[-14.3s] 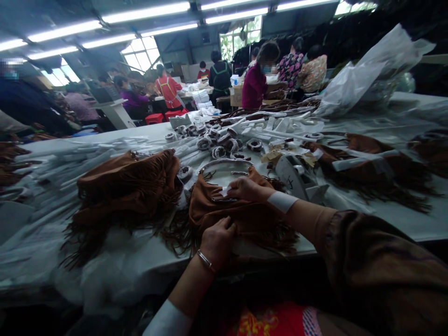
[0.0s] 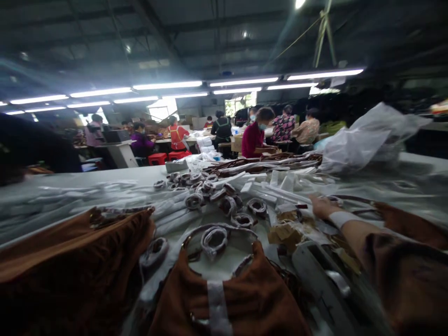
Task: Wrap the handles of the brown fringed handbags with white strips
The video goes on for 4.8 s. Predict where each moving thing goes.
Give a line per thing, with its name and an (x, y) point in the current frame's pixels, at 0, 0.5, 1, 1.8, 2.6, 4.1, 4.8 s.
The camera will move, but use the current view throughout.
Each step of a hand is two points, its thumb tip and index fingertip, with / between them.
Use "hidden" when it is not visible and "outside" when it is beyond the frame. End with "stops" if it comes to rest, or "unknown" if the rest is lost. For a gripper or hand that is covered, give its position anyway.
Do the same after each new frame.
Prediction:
thin white wrapping strip: (218, 304) (218, 304) (218, 304) (218, 304) (218, 304) (227, 333) outside
folded white paper strip: (298, 197) (296, 174) (254, 268) outside outside outside outside
right hand: (315, 205)/(309, 199) (316, 201)/(317, 204) (317, 318)/(302, 304) outside outside unknown

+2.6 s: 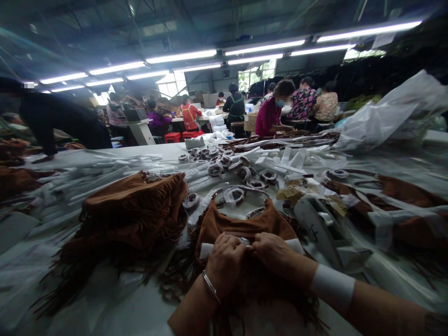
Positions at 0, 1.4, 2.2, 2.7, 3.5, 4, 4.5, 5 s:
brown fringed handbag: (246, 245) (244, 249) (250, 253) stops
thin white wrapping strip: (244, 241) (245, 239) (247, 241) (251, 255) stops
folded white paper strip: (249, 248) (249, 251) (258, 253) stops
left hand: (245, 252)/(246, 252) (239, 252)/(242, 254) (257, 281)/(247, 257) (256, 292)/(249, 259) (245, 303)/(249, 263) (245, 304)/(249, 262) (249, 306)/(249, 261) (248, 307)/(250, 263)

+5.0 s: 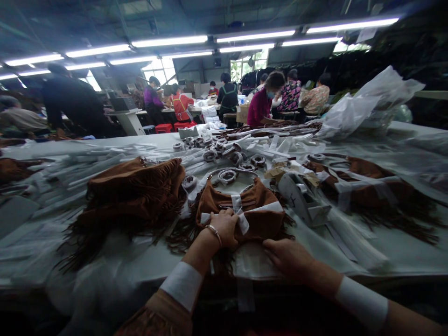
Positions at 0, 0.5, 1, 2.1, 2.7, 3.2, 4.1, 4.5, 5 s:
thin white wrapping strip: (242, 218) (242, 219) (240, 218) (238, 221) (239, 222) (236, 211) (236, 206) stops
folded white paper strip: (247, 212) (248, 212) (246, 213) (244, 213) (245, 213) (241, 214) (227, 214) stops
left hand: (238, 247)/(241, 220) (238, 247)/(241, 220) (237, 249)/(241, 217) (240, 245)/(243, 226) (241, 249)/(241, 226) (240, 248)/(240, 221) (246, 235)/(250, 234) (243, 235)/(248, 228) (243, 235)/(247, 228)
right hand: (269, 251)/(268, 253) (248, 281)/(249, 281) (253, 301)/(257, 299) (248, 249)/(244, 247) (251, 272)/(248, 275) (237, 224)/(237, 228) (238, 216)/(240, 218) (240, 211)/(242, 211) (243, 219)/(240, 217)

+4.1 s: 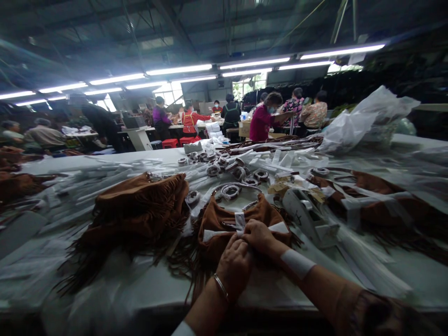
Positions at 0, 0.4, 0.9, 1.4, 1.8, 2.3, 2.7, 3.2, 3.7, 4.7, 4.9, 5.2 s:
brown fringed handbag: (242, 233) (242, 233) (243, 233) (242, 233) (242, 232) (241, 232) (241, 231) (242, 233) (233, 233) (240, 232) stops
thin white wrapping strip: (240, 224) (240, 223) (241, 223) (240, 224) (240, 222) (242, 224) (242, 223) (242, 225) (240, 239) (239, 224) (237, 220) (241, 225)
left hand: (251, 257)/(256, 255) (248, 256)/(253, 249) (248, 256)/(252, 248) (245, 257)/(254, 246) (245, 257)/(254, 245) (244, 254)/(253, 246) (246, 254)/(252, 244) (247, 257)/(252, 249) (245, 257)/(249, 247) (245, 255)/(250, 248) (246, 255)/(251, 246) (247, 259)/(253, 247)

